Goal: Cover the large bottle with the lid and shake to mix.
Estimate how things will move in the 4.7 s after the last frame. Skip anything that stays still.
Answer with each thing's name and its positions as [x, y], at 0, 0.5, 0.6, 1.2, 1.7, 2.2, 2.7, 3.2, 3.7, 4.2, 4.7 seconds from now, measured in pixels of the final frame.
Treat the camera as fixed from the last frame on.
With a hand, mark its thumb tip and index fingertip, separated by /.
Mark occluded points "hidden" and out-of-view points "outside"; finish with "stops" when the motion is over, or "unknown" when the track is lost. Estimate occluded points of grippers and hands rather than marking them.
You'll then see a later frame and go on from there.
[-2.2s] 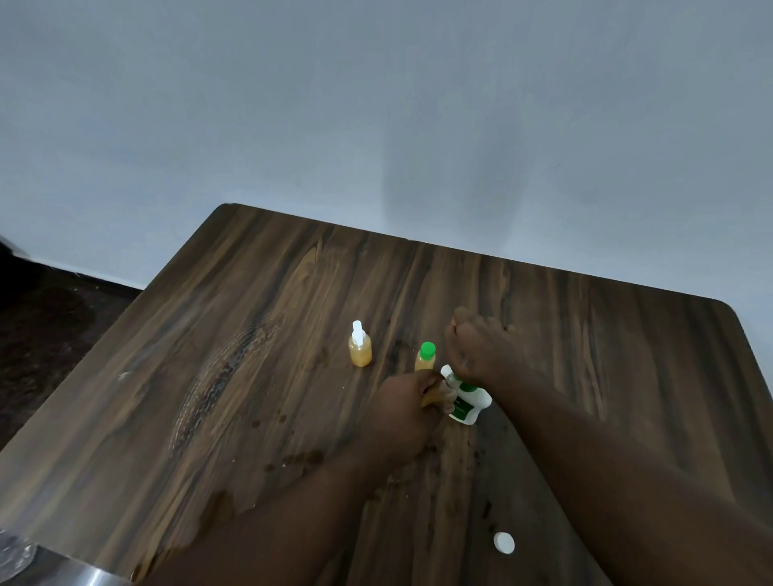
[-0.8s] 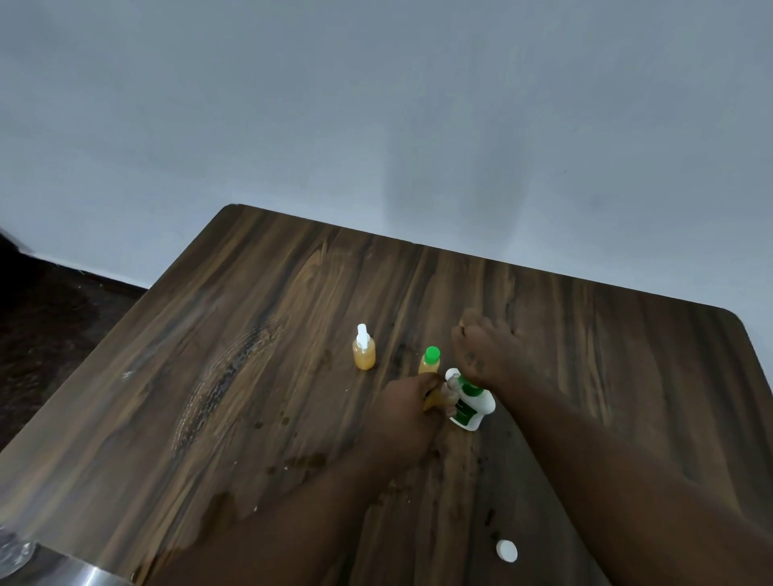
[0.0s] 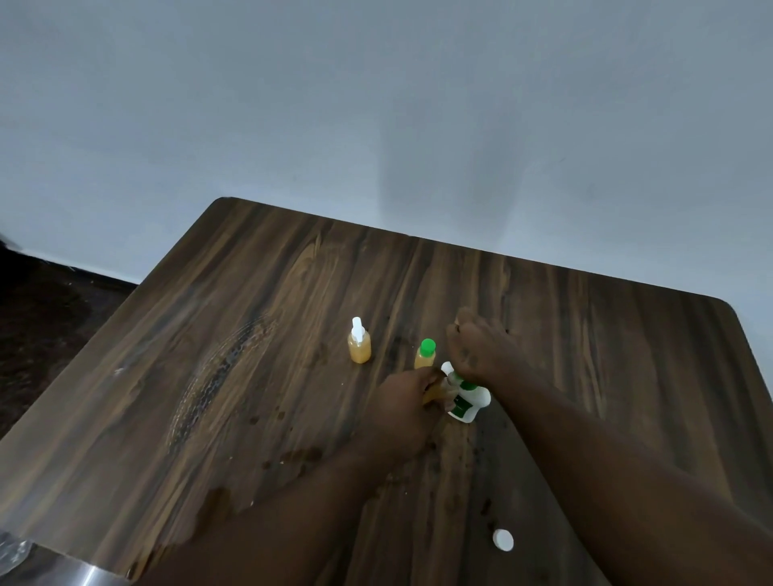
clear round bottle of orange liquid: [437, 391] [437, 392] [437, 391] [416, 413] [407, 418] [350, 370] [350, 349] [340, 347] [283, 335] [295, 333] [298, 335]
white bottle cap: [502, 539] [502, 539] [502, 539] [481, 491] [452, 427] [320, 364] [271, 356] [286, 343] [267, 312] [285, 314] [292, 320]
left hand: [447, 397]/[448, 396] [447, 395]/[447, 396] [449, 393]/[449, 395] [429, 425]/[429, 407] [423, 434]/[427, 410] [363, 385]/[370, 367] [358, 361]/[368, 344] [351, 359]/[351, 350] [288, 368]/[288, 325] [258, 388]/[259, 354] [269, 387]/[270, 356]

